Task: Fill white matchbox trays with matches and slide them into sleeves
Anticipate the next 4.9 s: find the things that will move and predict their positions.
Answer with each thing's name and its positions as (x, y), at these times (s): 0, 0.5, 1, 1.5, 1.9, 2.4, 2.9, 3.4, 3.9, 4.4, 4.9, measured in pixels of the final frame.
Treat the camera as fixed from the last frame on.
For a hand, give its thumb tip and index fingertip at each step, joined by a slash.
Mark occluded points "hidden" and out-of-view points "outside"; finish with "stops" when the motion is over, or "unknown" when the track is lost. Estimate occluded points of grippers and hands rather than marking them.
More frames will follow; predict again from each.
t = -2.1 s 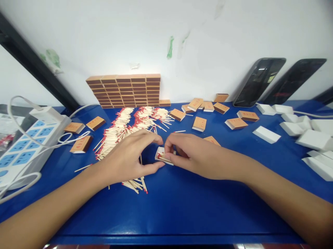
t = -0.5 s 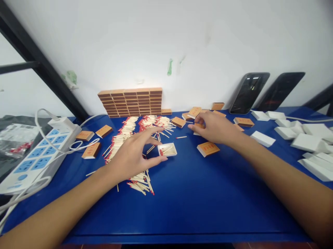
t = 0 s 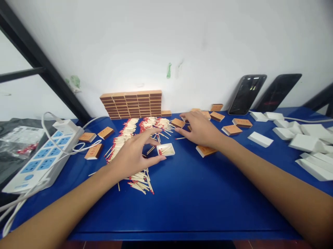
orange matchbox sleeve: (190, 128) (190, 128) (193, 128) (195, 129) (193, 132) (169, 139) (163, 138) (178, 123) (197, 108) hidden hidden
left hand: (164, 157)/(162, 130) (162, 153)/(159, 127) (162, 153)/(159, 127) (163, 154)/(160, 128) (164, 157)/(163, 138) (163, 150)/(160, 133) (163, 147)/(159, 131) (162, 149)/(162, 131) (162, 152)/(162, 144) stops
right hand: (177, 127)/(179, 120) (182, 134)/(183, 126) (183, 131)/(179, 132) (193, 134)/(192, 128) (199, 136)/(189, 129) (173, 147)/(164, 137) (168, 143)/(168, 132) (182, 130)/(182, 121) (197, 113)/(201, 110) (178, 128)/(180, 123) (178, 126)/(182, 121)

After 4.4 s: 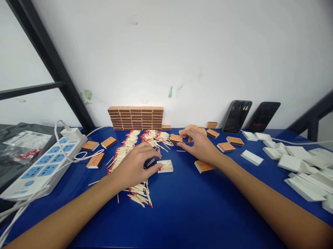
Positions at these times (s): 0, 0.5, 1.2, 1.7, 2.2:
orange matchbox sleeve: (176, 138) (177, 137) (179, 136) (177, 129) (175, 132)
left hand: (161, 165)/(162, 160) (161, 164)/(162, 159) (160, 162)/(162, 158) stops
right hand: (178, 143)/(180, 139) (178, 142)/(181, 138) (179, 140)/(183, 135) (176, 131)/(181, 126) (174, 136)/(179, 131)

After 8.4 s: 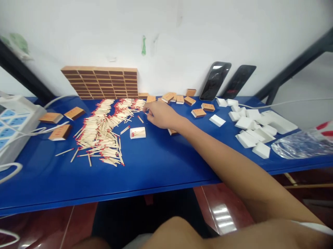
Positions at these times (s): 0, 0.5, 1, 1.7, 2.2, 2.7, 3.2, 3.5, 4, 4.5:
white matchbox tray with matches: (138, 133) (138, 133) (138, 133) (138, 133) (139, 137) (137, 129) (132, 122) (129, 118) (127, 117) (124, 113)
right hand: (152, 115)/(145, 114) (153, 115)/(147, 112) (154, 110)/(147, 107) (144, 124)/(145, 126) (146, 122)/(142, 124) (152, 112)/(150, 115) (161, 110)/(170, 116) (165, 111)/(173, 116) (161, 116)/(164, 118) (155, 120)/(156, 123)

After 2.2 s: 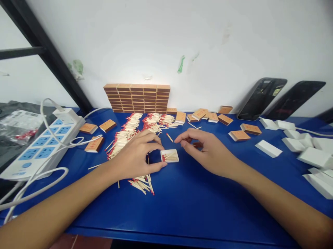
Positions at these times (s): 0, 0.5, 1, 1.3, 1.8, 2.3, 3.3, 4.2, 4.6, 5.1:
white matchbox tray with matches: (170, 156) (169, 147) (165, 139) (162, 134) (159, 133) (156, 128) (180, 139) (217, 121) stops
red-tipped match: hidden (187, 136) (187, 136) (187, 136) (187, 137) (185, 136) hidden (203, 137) stops
left hand: (166, 162)/(165, 153) (166, 155)/(166, 144) (162, 146)/(160, 136) (158, 141)/(157, 132) (156, 140)/(154, 129) (153, 134)/(149, 127) (158, 144)/(159, 135) (153, 135)/(152, 131) stops
right hand: (181, 141)/(175, 142) (189, 130)/(184, 132) (195, 127)/(205, 135) (200, 128)/(209, 135) (194, 133)/(196, 135) (187, 137)/(187, 140) (182, 144)/(179, 135) (228, 115)/(229, 116) (243, 116)/(243, 118) (235, 138)/(237, 128)

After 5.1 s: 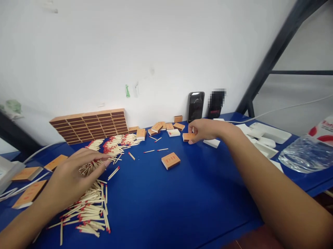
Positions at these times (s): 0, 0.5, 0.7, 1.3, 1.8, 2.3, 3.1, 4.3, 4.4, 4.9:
white matchbox tray with matches: (174, 133) (174, 133) (174, 133) (174, 133) (176, 137) (162, 141) (139, 159) hidden hidden hidden
orange matchbox sleeve: (188, 137) (152, 153) (162, 138) (119, 168) (117, 163) (118, 162) (121, 166) (126, 158) (132, 135) (133, 132)
left hand: (110, 164)/(111, 160) (114, 170)/(115, 162) (100, 162)/(111, 160) (119, 179)/(119, 160) (116, 172)/(116, 156) (117, 171)/(116, 156) (120, 177)/(121, 161) (119, 172)/(116, 156) (111, 165)/(110, 150) (94, 156)/(98, 148)
right hand: (189, 144)/(189, 135) (154, 161)/(154, 152) (164, 145)/(163, 137) (142, 166)/(137, 149) (174, 142)/(175, 137) (160, 146)/(162, 139) (137, 167)/(136, 159) (129, 162)/(125, 150) (133, 141)/(132, 131) (133, 130)/(136, 132)

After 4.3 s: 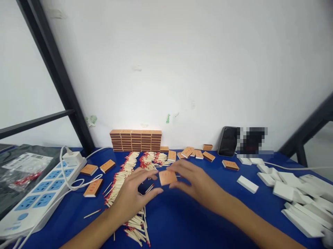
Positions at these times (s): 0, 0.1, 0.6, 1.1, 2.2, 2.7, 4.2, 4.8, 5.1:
orange matchbox sleeve: hidden hidden hidden (177, 152) (171, 202) stops
orange matchbox sleeve: (168, 178) (171, 156) (166, 150) stops
empty white matchbox tray: (248, 184) (248, 184) (248, 184) hidden hidden (178, 186) (163, 184) (165, 188) (156, 172)
red-tipped match: (193, 178) (193, 178) (193, 178) (193, 178) (193, 178) hidden (181, 177) hidden hidden
left hand: (160, 189)/(159, 173) (154, 180)/(154, 167) (144, 170)/(148, 163) (147, 172)/(150, 165) (161, 196)/(165, 184) (163, 196)/(163, 172) (159, 189)/(159, 174) (162, 192)/(161, 178) (154, 177)/(149, 165)
right hand: (169, 182)/(166, 169) (171, 162)/(170, 152) (167, 149)/(168, 150) (176, 161)/(175, 150) unknown

